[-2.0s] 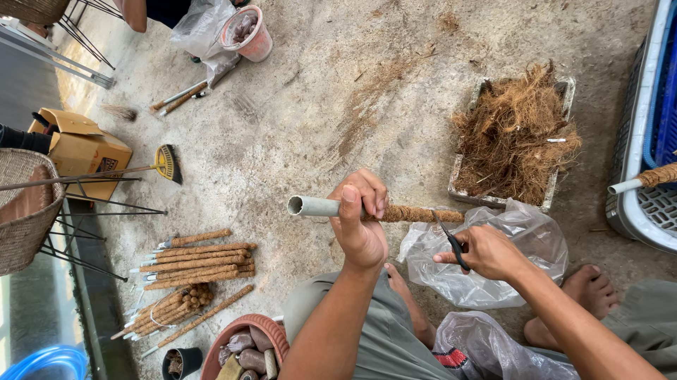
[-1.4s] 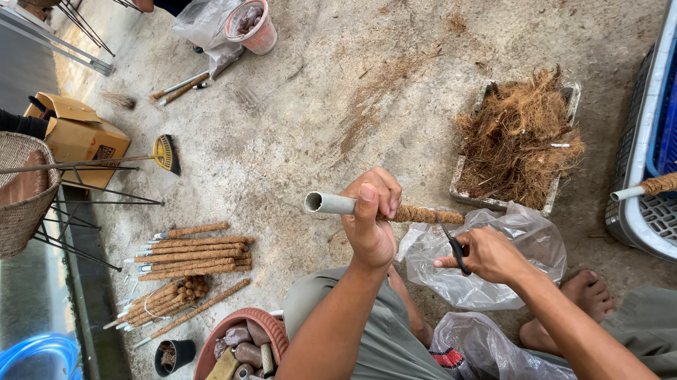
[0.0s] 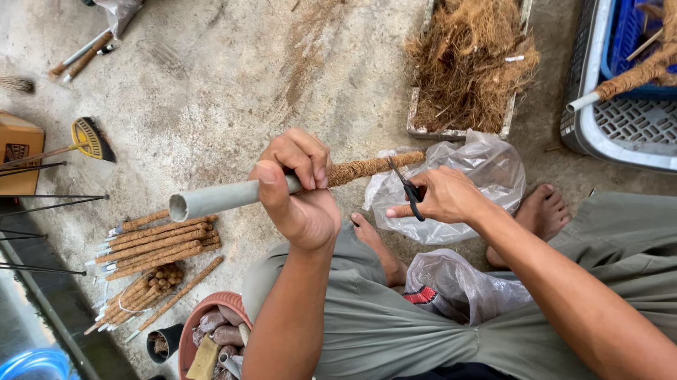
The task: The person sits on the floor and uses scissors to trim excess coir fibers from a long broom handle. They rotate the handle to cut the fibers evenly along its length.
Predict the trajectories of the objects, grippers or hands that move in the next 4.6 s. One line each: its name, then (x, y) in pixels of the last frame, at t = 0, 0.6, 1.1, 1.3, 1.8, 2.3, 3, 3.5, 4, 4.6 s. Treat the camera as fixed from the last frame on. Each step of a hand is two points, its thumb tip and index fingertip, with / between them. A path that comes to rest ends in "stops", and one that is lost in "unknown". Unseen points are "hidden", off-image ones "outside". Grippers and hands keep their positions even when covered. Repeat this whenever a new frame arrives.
coir-wrapped gray pole: (354, 169) (362, 169) (371, 171) (372, 172) (363, 167) (376, 171) (380, 173) (377, 171) (370, 172) (370, 174)
left hand: (265, 171)/(306, 185) (247, 182)/(305, 196) (268, 191)/(319, 203) (267, 188)/(319, 201) (239, 170)/(291, 184) (258, 183)/(304, 195) (278, 189)/(315, 202) (274, 182)/(309, 194) (332, 161)/(332, 178) (332, 162)/(336, 182)
right hand: (390, 217)/(437, 206) (397, 216)/(436, 208) (398, 220)/(440, 206) (402, 219)/(441, 206) (398, 204)/(431, 210) (401, 216)/(430, 215) (400, 222)/(438, 207) (401, 220)/(438, 209) (389, 226)/(415, 209) (387, 236)/(430, 210)

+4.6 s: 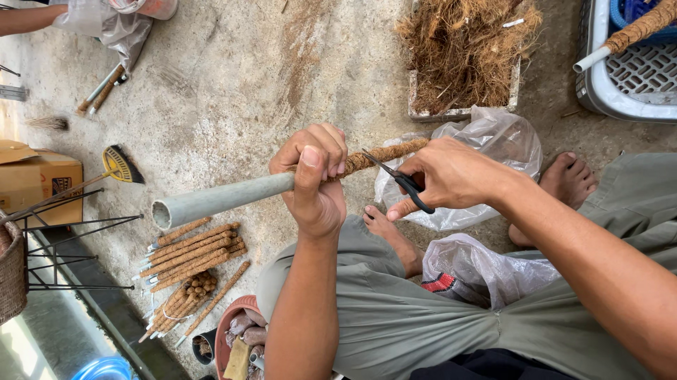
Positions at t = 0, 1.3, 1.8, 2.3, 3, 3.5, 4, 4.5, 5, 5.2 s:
coir-wrapped gray pole: (357, 161) (368, 163) (372, 163) (372, 164) (369, 162) (366, 156) (359, 153) (357, 155) (355, 152) (353, 150)
left hand: (313, 153)/(325, 173) (331, 164)/(335, 184) (334, 166)/(337, 185) (334, 166)/(337, 183) (333, 163)/(335, 181) (311, 150)/(320, 163) (308, 151)/(318, 159) (306, 152)/(308, 152) (305, 148)/(311, 153) (304, 149)/(302, 145)
right hand: (391, 221)/(434, 191) (401, 225)/(432, 200) (395, 214)/(432, 190) (395, 219)/(433, 193) (395, 214)/(437, 192) (383, 217)/(432, 197) (379, 221)/(429, 203) (371, 222)/(421, 206) (373, 213)/(419, 202) (376, 206)/(413, 202)

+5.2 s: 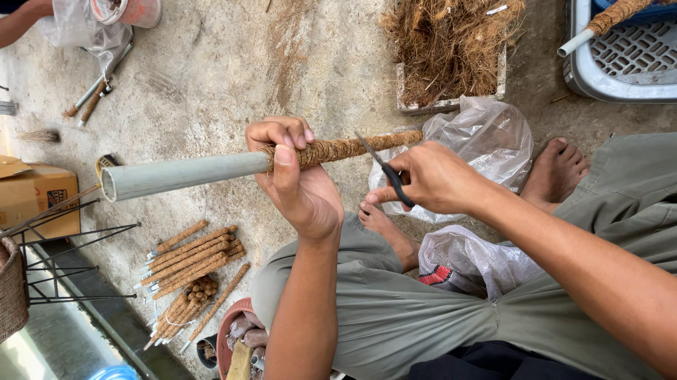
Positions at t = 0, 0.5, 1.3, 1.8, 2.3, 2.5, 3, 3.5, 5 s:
coir-wrapped gray pole: (336, 149) (331, 140) (285, 123) (346, 53) (416, 11) (411, 16) (266, 43) (184, 177) (410, 112)
black-handled scissors: (386, 169) (407, 155) (448, 117) outside outside outside outside outside (521, 37)
left hand: (286, 150)/(286, 147) (313, 140)/(276, 118) (190, 121)/(180, 116) (218, 133)/(229, 125) (329, 162)/(331, 137) (353, 120)/(362, 55) (295, 40)/(278, 9) (137, 99)/(175, 26) (409, 100)/(445, 119)
right hand: (367, 205)/(405, 199) (383, 171)/(411, 182) (420, 126)/(426, 139) outside outside outside (430, 23)/outside (406, 82)/(465, 3) (548, 73)/(544, 13)

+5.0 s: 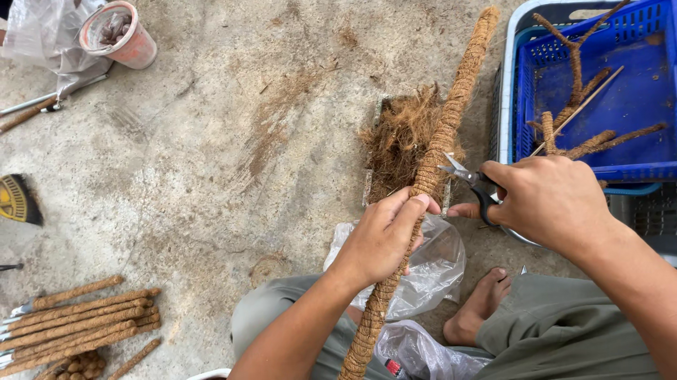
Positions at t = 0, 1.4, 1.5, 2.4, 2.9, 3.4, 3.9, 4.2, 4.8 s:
coir-wrapped gray pole: (416, 206) (406, 223) (408, 223) (406, 222) (414, 224) (413, 223) (410, 221) stops
black-handled scissors: (475, 182) (455, 196) (455, 195) (460, 193) stops
left hand: (421, 198)/(434, 217) (431, 216)/(410, 208) (425, 211)/(405, 208) (425, 212)/(408, 207) (437, 221)/(414, 207) (437, 218)/(418, 219) (434, 211)/(417, 221) (434, 218)/(416, 223) (431, 218)/(413, 214)
right hand: (488, 207)/(488, 173) (471, 226)/(486, 206) (474, 222)/(483, 205) (475, 219)/(489, 206) (470, 223)/(487, 196) (474, 226)/(495, 199) (478, 218)/(489, 197) (471, 227)/(489, 197) (481, 222)/(490, 195)

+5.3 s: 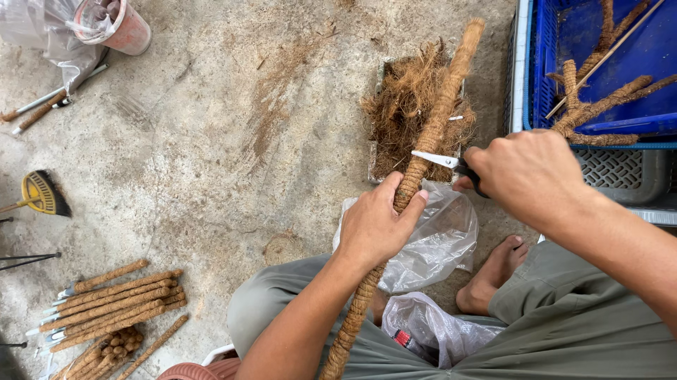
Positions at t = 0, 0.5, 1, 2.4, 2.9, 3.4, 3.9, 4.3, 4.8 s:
coir-wrapped gray pole: (403, 198) (407, 199) (407, 192) (415, 206) stops
black-handled scissors: (456, 164) (463, 161) (467, 155) (466, 159) (465, 155) (466, 157) (465, 168) (470, 161) (466, 157)
left hand: (424, 196)/(408, 196) (424, 196)/(406, 196) (418, 194)/(398, 188) (430, 208)/(403, 206) (424, 202)/(402, 201) (424, 205)/(403, 187) stops
right hand: (472, 183)/(487, 169) (473, 199)/(499, 169) (483, 189)/(506, 168) (471, 187)/(502, 167) (472, 196)/(497, 158) (468, 189)/(503, 171) (482, 210)/(506, 174) (488, 192)/(495, 166) (474, 194)/(500, 165)

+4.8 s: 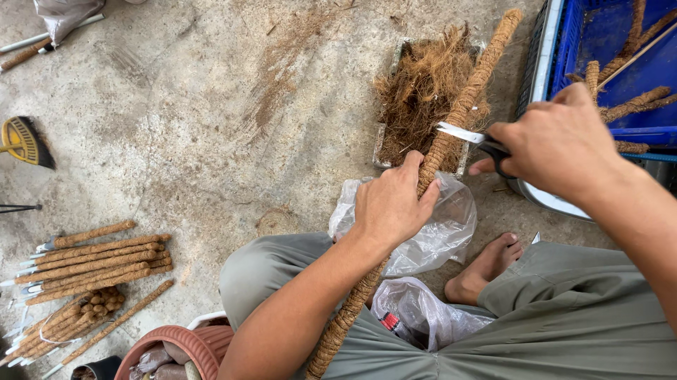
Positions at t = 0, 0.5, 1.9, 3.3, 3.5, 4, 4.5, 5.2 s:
coir-wrapped gray pole: (424, 179) (424, 181) (422, 171) (417, 169) (418, 170) (413, 170) (412, 169) (419, 166)
black-handled scissors: (481, 139) (476, 147) (478, 129) (467, 139) (461, 142) (468, 142) (455, 150) (460, 139)
left hand: (438, 182)/(418, 160) (439, 182)/(417, 160) (432, 156)/(445, 169) (417, 145)/(442, 161) (417, 146)/(443, 161) (403, 143)/(439, 155) (400, 143)/(433, 158) (416, 152)/(439, 146)
right hand: (485, 176)/(513, 150) (485, 177)/(511, 155) (496, 152)/(504, 133) (486, 171)/(487, 131) (480, 173)/(481, 132) (486, 172)/(486, 138) (478, 172)/(476, 147) (479, 165)/(481, 143)

